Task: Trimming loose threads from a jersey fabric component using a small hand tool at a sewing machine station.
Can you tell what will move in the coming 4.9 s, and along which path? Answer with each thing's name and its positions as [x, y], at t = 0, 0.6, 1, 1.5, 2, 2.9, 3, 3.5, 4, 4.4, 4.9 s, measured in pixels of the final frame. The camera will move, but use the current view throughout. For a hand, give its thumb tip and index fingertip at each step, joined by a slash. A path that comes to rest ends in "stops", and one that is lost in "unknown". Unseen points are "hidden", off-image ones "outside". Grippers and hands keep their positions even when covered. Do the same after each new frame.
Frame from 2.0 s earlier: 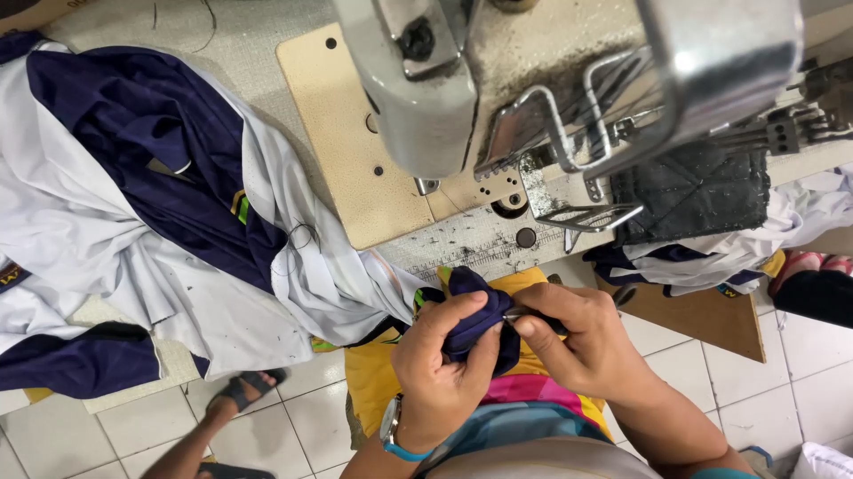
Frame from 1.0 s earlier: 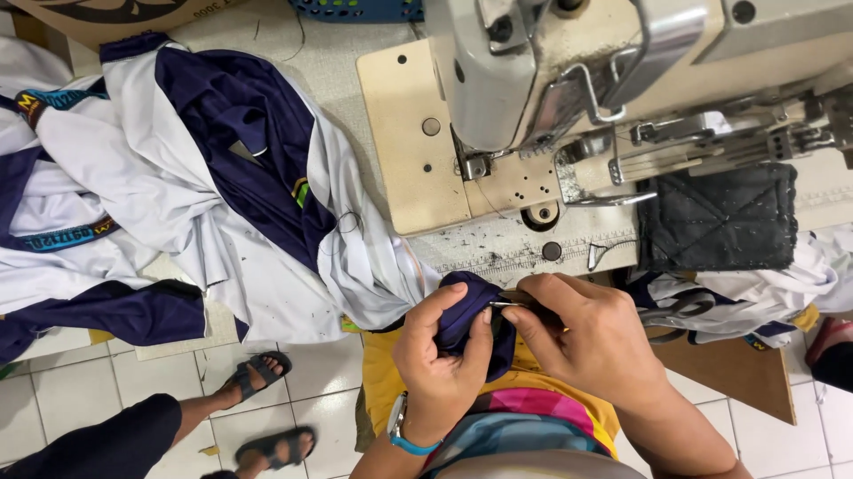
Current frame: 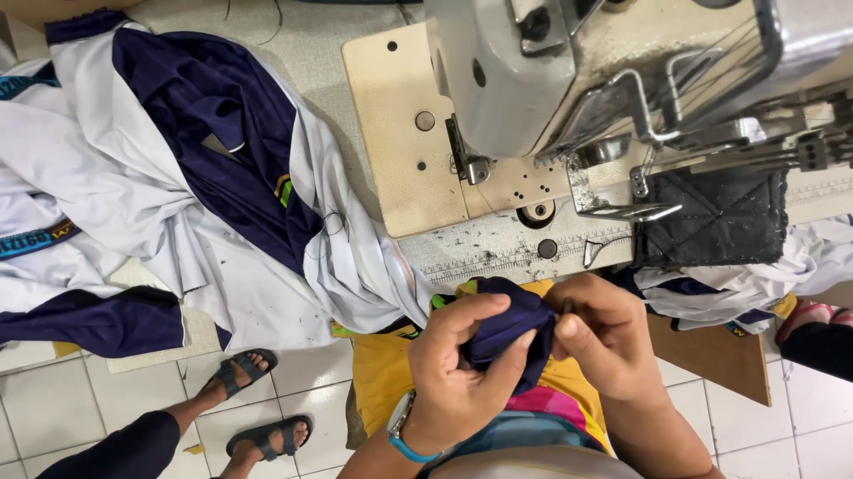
navy and white jersey sleeve: [507, 327] [486, 314] [486, 315] [484, 314] [484, 311] [488, 322] [488, 322] [493, 316] [495, 327] [502, 319] [482, 312]
black-handled scissors: [568, 317] [589, 297] [587, 300] [583, 299] [569, 293] [584, 302] [584, 302] [571, 276] [577, 321] [592, 300] [583, 336]
left hand: [525, 338]/[500, 303] [502, 322]/[475, 272] [507, 329]/[481, 272] [507, 326]/[477, 267] [497, 323]/[469, 267] [507, 332]/[488, 275] [506, 331]/[487, 274] [476, 321]/[464, 269] [493, 337]/[466, 290] [485, 328]/[460, 288] [489, 321]/[449, 284]
right hand: [562, 322]/[547, 317] [533, 322]/[536, 299] [525, 330]/[531, 308] [532, 318]/[529, 303] [560, 295]/[532, 301] [524, 325]/[527, 307] [523, 324]/[527, 309] [562, 290]/[519, 270] [533, 343]/[524, 331] [533, 312]/[528, 286] [587, 325]/[570, 353]

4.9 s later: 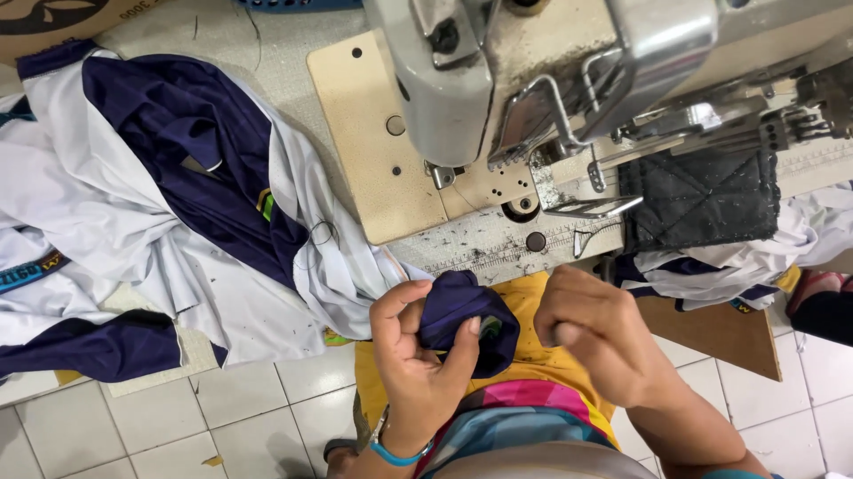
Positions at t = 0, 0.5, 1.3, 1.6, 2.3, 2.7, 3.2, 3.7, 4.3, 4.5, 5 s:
black-handled scissors: [562, 333] [533, 322] [530, 325] [568, 314] [534, 325] [526, 318] [525, 320] [530, 328] [546, 304] [558, 340] [539, 347]
left hand: [472, 322]/[428, 289] [472, 322]/[430, 296] [482, 329]/[437, 296] [470, 324]/[424, 287] [470, 331]/[427, 301] [470, 328]/[421, 292] [469, 326]/[434, 299] [469, 334]/[428, 300] [466, 327]/[418, 284] [475, 330]/[429, 286] [472, 330]/[455, 286]
right hand: [563, 322]/[553, 350] [497, 325]/[515, 322] [501, 327]/[519, 351] [569, 322]/[552, 329] [496, 330]/[508, 319] [494, 325]/[513, 329] [488, 325]/[518, 326] [491, 333]/[508, 327] [525, 305]/[527, 314] [492, 351]/[494, 297] [528, 314]/[512, 327]

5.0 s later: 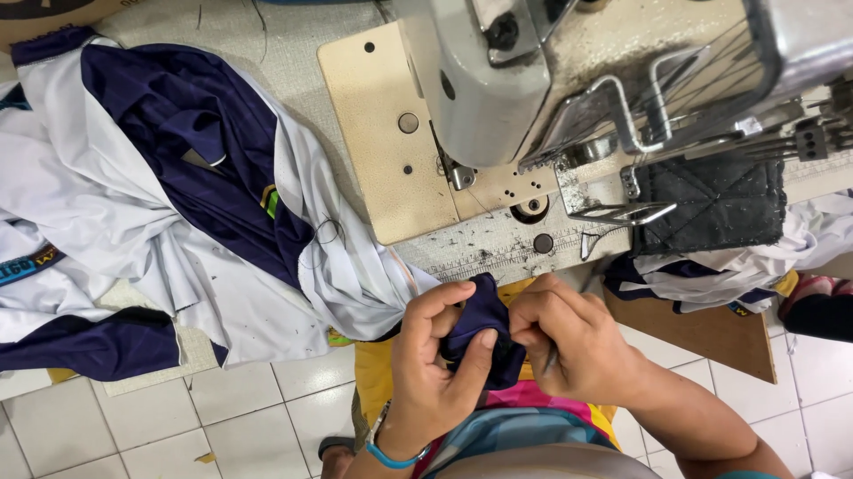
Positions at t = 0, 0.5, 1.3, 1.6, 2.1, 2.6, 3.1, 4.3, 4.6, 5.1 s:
navy and white jersey sleeve: [480, 319] [459, 314] [472, 312] [464, 305] [455, 337] [455, 365] [447, 378] [441, 354] [440, 340] [435, 340]
black-handled scissors: [553, 353] [551, 306] [560, 304] [574, 274] [560, 299] [562, 365] [576, 370] [559, 359] [530, 348] [522, 343]
left hand: [486, 335]/[469, 290] [477, 327]/[430, 277] [491, 330]/[458, 282] [470, 315]/[435, 268] [439, 342]/[420, 292] [441, 372]/[430, 326] [463, 388]/[416, 331] [468, 362]/[413, 329] [463, 343]/[414, 323] [464, 346]/[411, 311]
right hand: [541, 319]/[526, 333] [559, 299]/[544, 315] [507, 321]/[515, 317] [544, 275]/[529, 283] [509, 296]/[508, 304] [501, 369]/[489, 332] [513, 358]/[518, 343] [541, 362]/[523, 360] [494, 354]/[497, 340] [488, 350]/[490, 334]

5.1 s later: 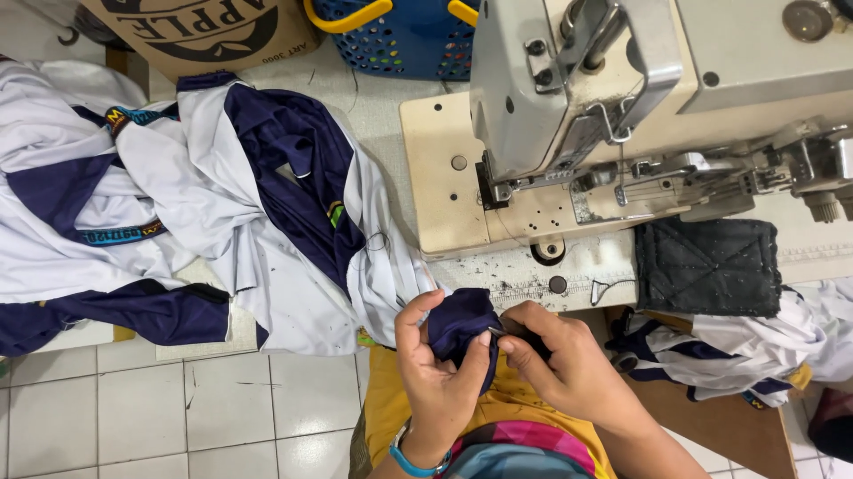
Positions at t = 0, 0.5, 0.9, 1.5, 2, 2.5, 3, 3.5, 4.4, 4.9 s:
navy and white jersey sleeve: [461, 325] [467, 321] [479, 333] [484, 335] [472, 331] [479, 328] [470, 325] [468, 328] [467, 337] [478, 326]
black-handled scissors: [533, 342] [527, 335] [529, 354] [540, 361] [557, 340] [564, 338] [560, 334] [545, 351] stops
left hand: [484, 334]/[445, 297] [487, 340]/[452, 312] [493, 349]/[467, 326] [499, 361]/[469, 352] [490, 348]/[454, 314] [499, 351]/[463, 312] [494, 345]/[448, 298] [489, 343]/[445, 309] [492, 353]/[450, 337] [503, 353]/[500, 338]
right hand: [504, 342]/[506, 335] [505, 339]/[506, 333] [516, 354]/[510, 350] [518, 366]/[519, 362] [519, 348]/[523, 335] [518, 347]/[518, 337] [555, 328]/[527, 347] [508, 348]/[520, 354] [509, 343]/[519, 343] [518, 352]/[524, 353]

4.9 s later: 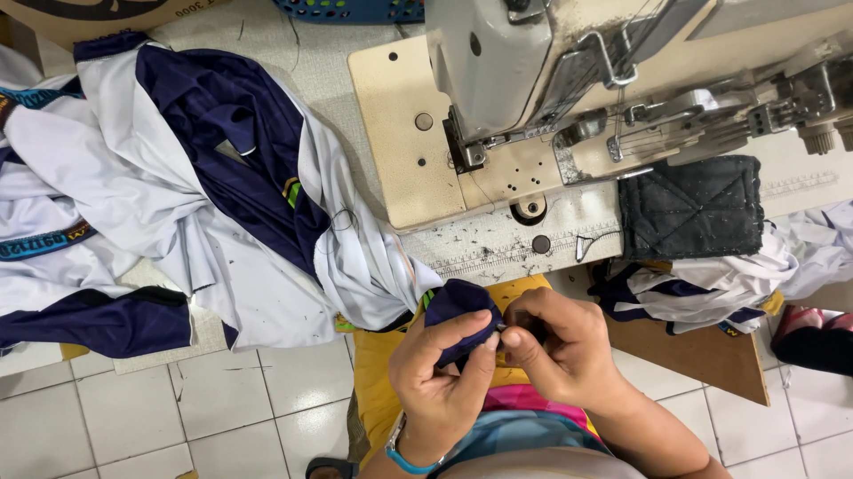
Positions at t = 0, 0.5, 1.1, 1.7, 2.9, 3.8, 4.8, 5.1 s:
navy and white jersey sleeve: [461, 309] [463, 309] [470, 304] [476, 297] [480, 293] [483, 310] [489, 308] [492, 308]
black-handled scissors: [533, 327] [538, 329] [552, 323] [570, 314] [572, 309] [570, 275] [601, 312] [584, 316]
left hand: [490, 335]/[486, 320] [487, 333]/[485, 330] [495, 327]/[492, 318] [499, 325]/[499, 314] [499, 327]/[510, 313] [501, 336]/[474, 302] [475, 316]/[468, 296] [490, 322]/[475, 296]
right hand: [506, 332]/[513, 329] [509, 335]/[518, 338] [522, 332]/[521, 329] [525, 330]/[524, 323] [532, 327]/[536, 328] [551, 272]/[534, 294] [525, 325]/[524, 311] [535, 311]/[533, 311]

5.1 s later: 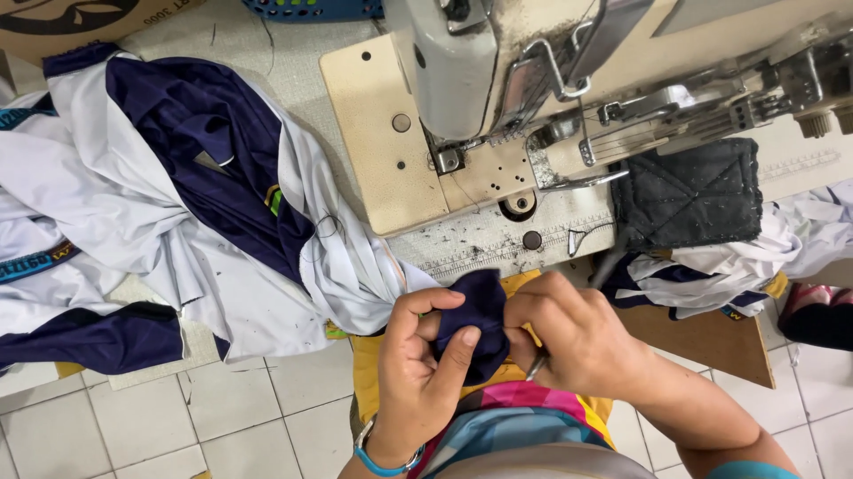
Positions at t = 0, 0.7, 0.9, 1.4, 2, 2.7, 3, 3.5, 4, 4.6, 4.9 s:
navy and white jersey sleeve: [476, 317] [478, 311] [481, 317] [487, 316] [480, 319] [461, 313] [473, 310] [472, 308] [475, 303] [460, 303] [472, 309]
black-handled scissors: [570, 322] [585, 298] [579, 295] [571, 310] [582, 295] [547, 319] [581, 299] [552, 323] [573, 317] [562, 318] [548, 320]
left hand: [474, 331]/[459, 304] [471, 321]/[459, 297] [469, 318]/[456, 301] [473, 322]/[462, 305] [463, 317]/[454, 301] [468, 324]/[434, 289] [468, 329]/[444, 286] [489, 330]/[445, 284] [497, 330]/[453, 292] [491, 323]/[457, 315] [496, 332]/[451, 302]
right hand: [520, 318]/[519, 318] [510, 312]/[511, 306] [583, 284]/[568, 292] [552, 307]/[546, 314] [582, 286]/[571, 290] [517, 325]/[519, 323] [582, 303]/[551, 307] [534, 324]/[522, 314] [531, 322]/[527, 305] [514, 311]/[514, 296] [519, 323]/[516, 345]

